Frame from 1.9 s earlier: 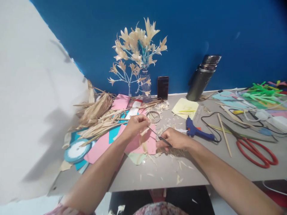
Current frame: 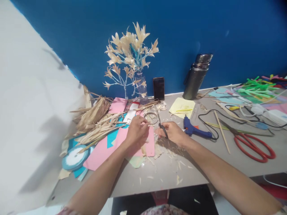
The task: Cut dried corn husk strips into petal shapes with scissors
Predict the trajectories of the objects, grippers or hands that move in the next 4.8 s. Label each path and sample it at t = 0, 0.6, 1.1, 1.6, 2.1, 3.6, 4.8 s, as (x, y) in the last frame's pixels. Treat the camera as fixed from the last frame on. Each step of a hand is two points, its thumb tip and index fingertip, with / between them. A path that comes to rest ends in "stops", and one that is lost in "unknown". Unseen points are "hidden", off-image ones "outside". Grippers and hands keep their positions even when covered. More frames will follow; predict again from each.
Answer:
black-handled scissors: (161, 125) (165, 122) (162, 125) (162, 125) (166, 121) (169, 122) (171, 117)
small dried corn husk piece: (150, 127) (155, 129) (156, 132) (157, 133) (156, 131) (156, 131) (158, 128)
left hand: (148, 125)/(148, 127) (156, 132)/(152, 133) (158, 133)/(154, 134) (159, 134)/(155, 137) (157, 133)/(153, 135) (156, 130)/(154, 133) (158, 129)/(154, 130)
right hand: (154, 133)/(160, 134) (156, 131)/(159, 128) (158, 136)/(158, 131) (157, 136)/(158, 131) (160, 131)/(161, 127) (157, 132)/(161, 128) (160, 126)/(161, 124)

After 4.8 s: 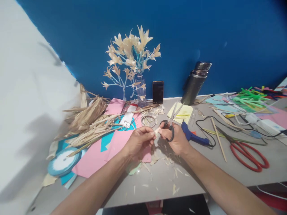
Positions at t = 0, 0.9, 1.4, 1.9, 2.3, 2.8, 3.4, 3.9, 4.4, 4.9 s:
black-handled scissors: (170, 122) (151, 138) (152, 138) (152, 138) (152, 138) (154, 137) (152, 150) stops
small dried corn husk piece: (157, 133) (144, 121) (144, 121) (144, 121) (144, 121) (141, 125) (135, 136) (134, 136) (136, 133) (136, 134)
left hand: (156, 133)/(152, 135) (147, 125)/(144, 128) (147, 126)/(143, 128) (146, 126)/(143, 129) (146, 126)/(143, 128) (140, 128)/(136, 129) (134, 135)/(131, 135) (134, 136)/(130, 135) (135, 133)/(132, 133) (135, 133)/(131, 133)
right hand: (158, 130)/(160, 128) (148, 143)/(153, 155) (146, 144)/(155, 155) (147, 144)/(156, 154) (147, 145)/(155, 155) (156, 140)/(157, 155) (154, 161)/(161, 166) (150, 163)/(162, 167) (151, 160)/(161, 165) (151, 162)/(161, 165)

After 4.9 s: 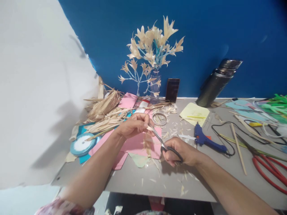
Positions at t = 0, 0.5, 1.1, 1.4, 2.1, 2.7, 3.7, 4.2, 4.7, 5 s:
black-handled scissors: (164, 146) (164, 145) (164, 145) (164, 145) (178, 127) (179, 128) (164, 136) (164, 137) (164, 139) (164, 141)
small dried corn husk piece: (150, 128) (150, 128) (150, 127) (149, 128) (161, 127) (165, 133) (157, 123) (156, 123) (154, 122) (152, 122)
left hand: (149, 128)/(145, 127) (149, 127)/(145, 127) (149, 127)/(145, 126) (148, 127)/(145, 126) (159, 127)/(156, 128) (166, 131)/(162, 133) (158, 126)/(155, 126) (157, 128)/(156, 127) (154, 127)/(150, 126) (154, 128)/(150, 127)
right hand: (162, 159)/(172, 164) (163, 157)/(172, 163) (161, 155)/(172, 162) (161, 155)/(169, 161) (165, 136)/(166, 133) (166, 135)/(169, 132) (162, 140)/(166, 155) (161, 142)/(168, 155) (164, 145)/(168, 157) (161, 151)/(171, 161)

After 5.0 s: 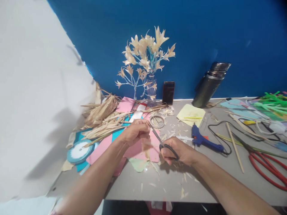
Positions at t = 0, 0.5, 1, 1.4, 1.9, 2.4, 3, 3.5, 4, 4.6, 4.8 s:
black-handled scissors: (162, 144) (162, 141) (161, 141) (161, 141) (161, 142) (175, 128) (178, 129) (165, 135) (162, 139) stops
small dried corn husk piece: (149, 125) (150, 123) (150, 123) (150, 124) (150, 124) (161, 133) (162, 131) (158, 126) (155, 127) stops
left hand: (152, 131)/(147, 130) (150, 125)/(147, 124) (149, 125)/(146, 124) (150, 125)/(146, 124) (150, 125)/(146, 124) (163, 136)/(159, 135) (167, 136)/(163, 136) (161, 130)/(157, 131) (156, 131)/(154, 130) stops
right hand: (160, 153)/(170, 163) (159, 148)/(168, 160) (161, 148)/(166, 160) (159, 148)/(166, 160) (158, 149)/(169, 160) (162, 137)/(166, 134) (163, 137)/(167, 134) (160, 140)/(163, 148) (159, 145)/(165, 157) stops

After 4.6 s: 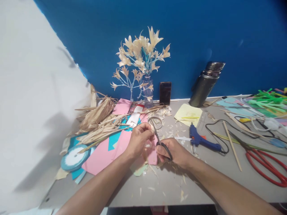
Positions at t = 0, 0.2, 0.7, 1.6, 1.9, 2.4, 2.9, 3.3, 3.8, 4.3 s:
black-handled scissors: (160, 142) (159, 142) (164, 134) (163, 138) (160, 145) stops
small dried corn husk piece: (152, 129) (152, 129) (153, 130) (153, 134) (147, 128) stops
left hand: (154, 134)/(151, 133) (153, 134)/(150, 134) (153, 133)/(150, 132) (153, 134)/(150, 134) (149, 131)/(146, 132) stops
right hand: (156, 148)/(162, 161) (156, 149)/(163, 161) (163, 138)/(164, 152) (162, 144)/(162, 154) (159, 152)/(163, 164) (158, 152)/(166, 165) (158, 152)/(165, 164) (157, 153)/(166, 165) stops

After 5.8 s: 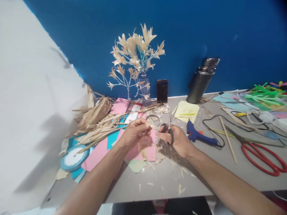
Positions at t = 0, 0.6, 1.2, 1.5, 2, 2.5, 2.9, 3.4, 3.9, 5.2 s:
black-handled scissors: (169, 127) (170, 126) (173, 123) (173, 123) (172, 124) (172, 124) (173, 123) (171, 124) (158, 135) (156, 139)
small dried corn husk piece: (150, 126) (159, 133) (161, 132) (162, 132) (160, 130) (161, 131) (161, 131) (161, 134) (150, 126) (148, 126)
left hand: (151, 126)/(147, 127) (158, 132)/(155, 133) (161, 134)/(158, 134) (162, 136)/(159, 136) (163, 135)/(158, 135) (164, 136)/(160, 137) (160, 131)/(159, 135) (163, 134)/(159, 133) (152, 128)/(148, 129) (150, 129)/(147, 131)
right hand: (157, 136)/(160, 134) (160, 136)/(162, 132) (161, 132)/(163, 128) (162, 131)/(164, 128) (161, 134)/(163, 129) (161, 133)/(164, 131) (161, 133)/(163, 130) (158, 133)/(163, 130) (155, 139)/(158, 152) (153, 143)/(161, 157)

